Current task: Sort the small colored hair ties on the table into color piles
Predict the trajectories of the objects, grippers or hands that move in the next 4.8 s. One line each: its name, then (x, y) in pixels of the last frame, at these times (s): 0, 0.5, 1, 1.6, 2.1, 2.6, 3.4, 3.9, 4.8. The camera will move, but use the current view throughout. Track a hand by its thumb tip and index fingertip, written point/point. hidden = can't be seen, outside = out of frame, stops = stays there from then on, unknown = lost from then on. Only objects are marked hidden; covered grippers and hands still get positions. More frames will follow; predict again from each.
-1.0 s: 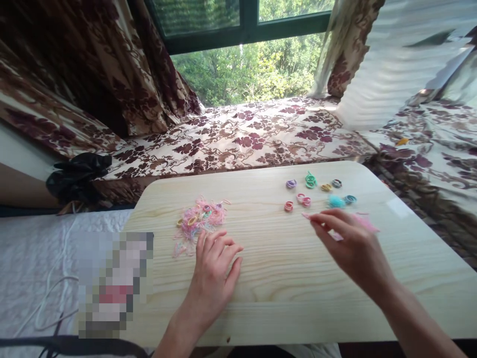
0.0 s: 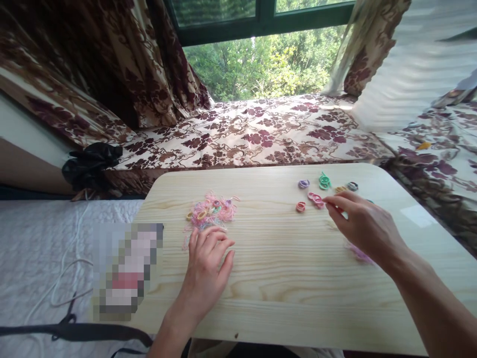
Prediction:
thin pink elastic hair tie: hidden hidden hidden hidden hidden (211, 223) (243, 237) (259, 240) (373, 222)
left hand: (231, 249)/(237, 244) (204, 246)/(212, 244) (212, 240)/(220, 228) (213, 227)/(218, 222) (215, 226)/(217, 224) (209, 227)/(213, 229) (241, 239)/(246, 240) (254, 243)/(261, 245) (253, 247)/(261, 247)
right hand: (330, 204)/(323, 203) (261, 248)/(258, 245) (263, 247)/(259, 245) (263, 247)/(259, 244) (264, 247)/(260, 245) (264, 247)/(261, 244) (265, 246)/(260, 246) (267, 246)/(260, 239) (375, 222)/(369, 222)

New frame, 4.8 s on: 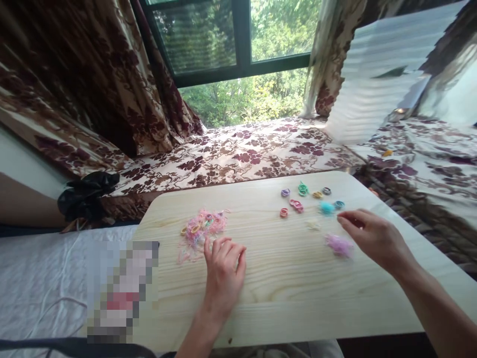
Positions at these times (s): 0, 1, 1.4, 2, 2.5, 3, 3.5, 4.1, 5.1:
thin pink elastic hair tie: hidden hidden hidden hidden (199, 274) (229, 276) (237, 282) (249, 267) (306, 260)
left hand: (240, 252)/(247, 251) (204, 274)/(210, 265) (204, 268)/(208, 257) (202, 280)/(208, 275) (200, 273)/(199, 277) (228, 275)/(228, 279) (232, 281)/(234, 283) (239, 310)/(235, 300) (228, 272)/(232, 268)
right hand: (338, 217)/(335, 218) (253, 262)/(248, 258) (253, 261)/(248, 259) (253, 261)/(248, 259) (253, 262)/(247, 260) (249, 269)/(243, 266) (244, 276)/(240, 273) (251, 267)/(250, 270) (310, 265)/(304, 262)

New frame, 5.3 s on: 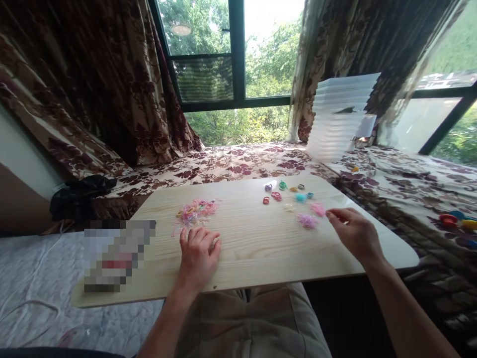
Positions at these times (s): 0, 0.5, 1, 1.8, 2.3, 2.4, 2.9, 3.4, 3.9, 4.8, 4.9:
thin pale pink elastic hair tie: hidden hidden hidden hidden hidden hidden (210, 237) (228, 240) stops
left hand: (217, 239)/(221, 237) (216, 238)/(220, 237) (224, 251)/(227, 242) (188, 232)/(192, 230) (185, 233)/(188, 234) (185, 232)/(188, 235) (208, 238)/(210, 243) (223, 243)/(227, 246) stops
right hand: (328, 212)/(324, 213) (328, 209)/(327, 208) (236, 233)/(232, 231) (238, 234)/(234, 236) (237, 234)/(234, 237) (238, 234)/(234, 237) (237, 234)/(233, 237) (236, 238)/(231, 239) stops

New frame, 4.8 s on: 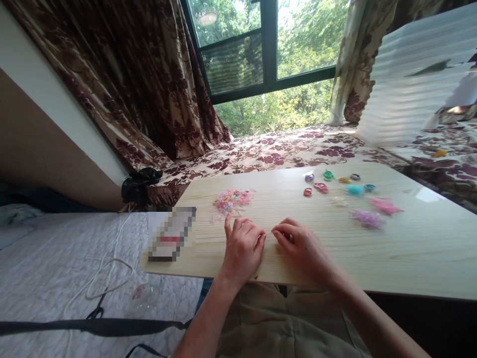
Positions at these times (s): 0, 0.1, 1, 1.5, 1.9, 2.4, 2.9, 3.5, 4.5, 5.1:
thin pale pink elastic hair tie: (268, 233) (269, 233) (271, 234) (275, 230) (276, 231) (277, 229) (283, 221) (333, 216) (411, 210) hidden
left hand: (264, 233)/(265, 236) (264, 233)/(265, 236) (265, 234)/(266, 237) (255, 229)/(259, 229) (257, 232)/(260, 231) (248, 228)/(253, 225) (263, 207)/(268, 206) (265, 210)/(270, 207) stops
right hand: (276, 230)/(272, 238) (276, 229)/(271, 235) (277, 232)/(275, 238) (279, 229)/(276, 236) (278, 229)/(275, 236) (278, 228)/(276, 236) (285, 218)/(284, 228) (337, 218)/(333, 219) (419, 209)/(410, 211) (422, 208)/(399, 204)

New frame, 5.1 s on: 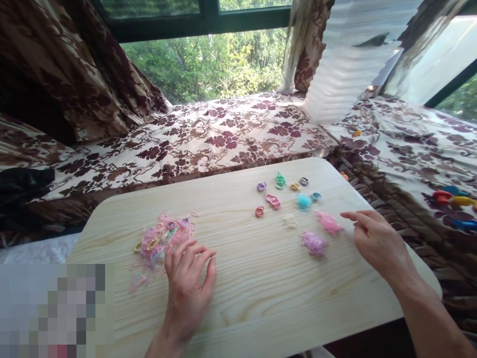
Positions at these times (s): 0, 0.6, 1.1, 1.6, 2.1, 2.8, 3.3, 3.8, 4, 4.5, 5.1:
thin pale yellow elastic hair tie: hidden hidden hidden hidden hidden hidden (171, 258) (179, 264) (202, 266) (220, 269) (295, 218)
left hand: (209, 259)/(216, 254) (191, 259)/(198, 254) (155, 279)/(162, 273) (160, 279)/(168, 271) (159, 280)/(165, 274) (168, 271)/(173, 268) (169, 268)/(172, 270) (175, 267)/(180, 271) (197, 268)/(203, 273) (212, 270)/(220, 270) (217, 268)/(224, 270)
right hand: (355, 224)/(337, 216) (279, 245)/(273, 238) (229, 269)/(223, 261) (229, 270)/(222, 262) (229, 269)/(222, 263) (229, 267)/(221, 264) (230, 267)/(222, 264) (228, 267)/(221, 265) (226, 268)/(219, 263) (224, 271)/(219, 268) (295, 220)/(294, 219)

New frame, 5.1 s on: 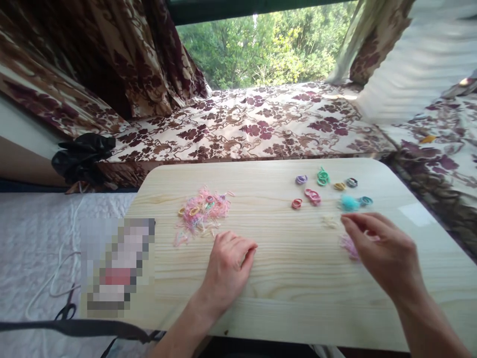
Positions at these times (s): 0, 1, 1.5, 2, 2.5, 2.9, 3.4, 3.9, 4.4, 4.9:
thin lilac elastic hair tie: (257, 246) (252, 243) (255, 251) (260, 255) (262, 254) (269, 257) (319, 256) (384, 259) (364, 262) hidden
left hand: (252, 247)/(258, 250) (249, 245)/(256, 242) (252, 249)/(257, 248) (258, 252)/(258, 252) (258, 253)/(261, 254) (259, 252)/(262, 254) (251, 253)/(260, 247) (254, 257)/(261, 251) (256, 256)/(262, 251) (258, 255)/(263, 250)
right hand: (343, 220)/(341, 219) (289, 251)/(283, 246) (264, 260)/(259, 257) (267, 259)/(265, 255) (271, 260)/(265, 248) (277, 258)/(272, 264) (323, 260)/(319, 261) (390, 263)/(386, 262) (370, 267)/(362, 263) (392, 261)/(387, 258)

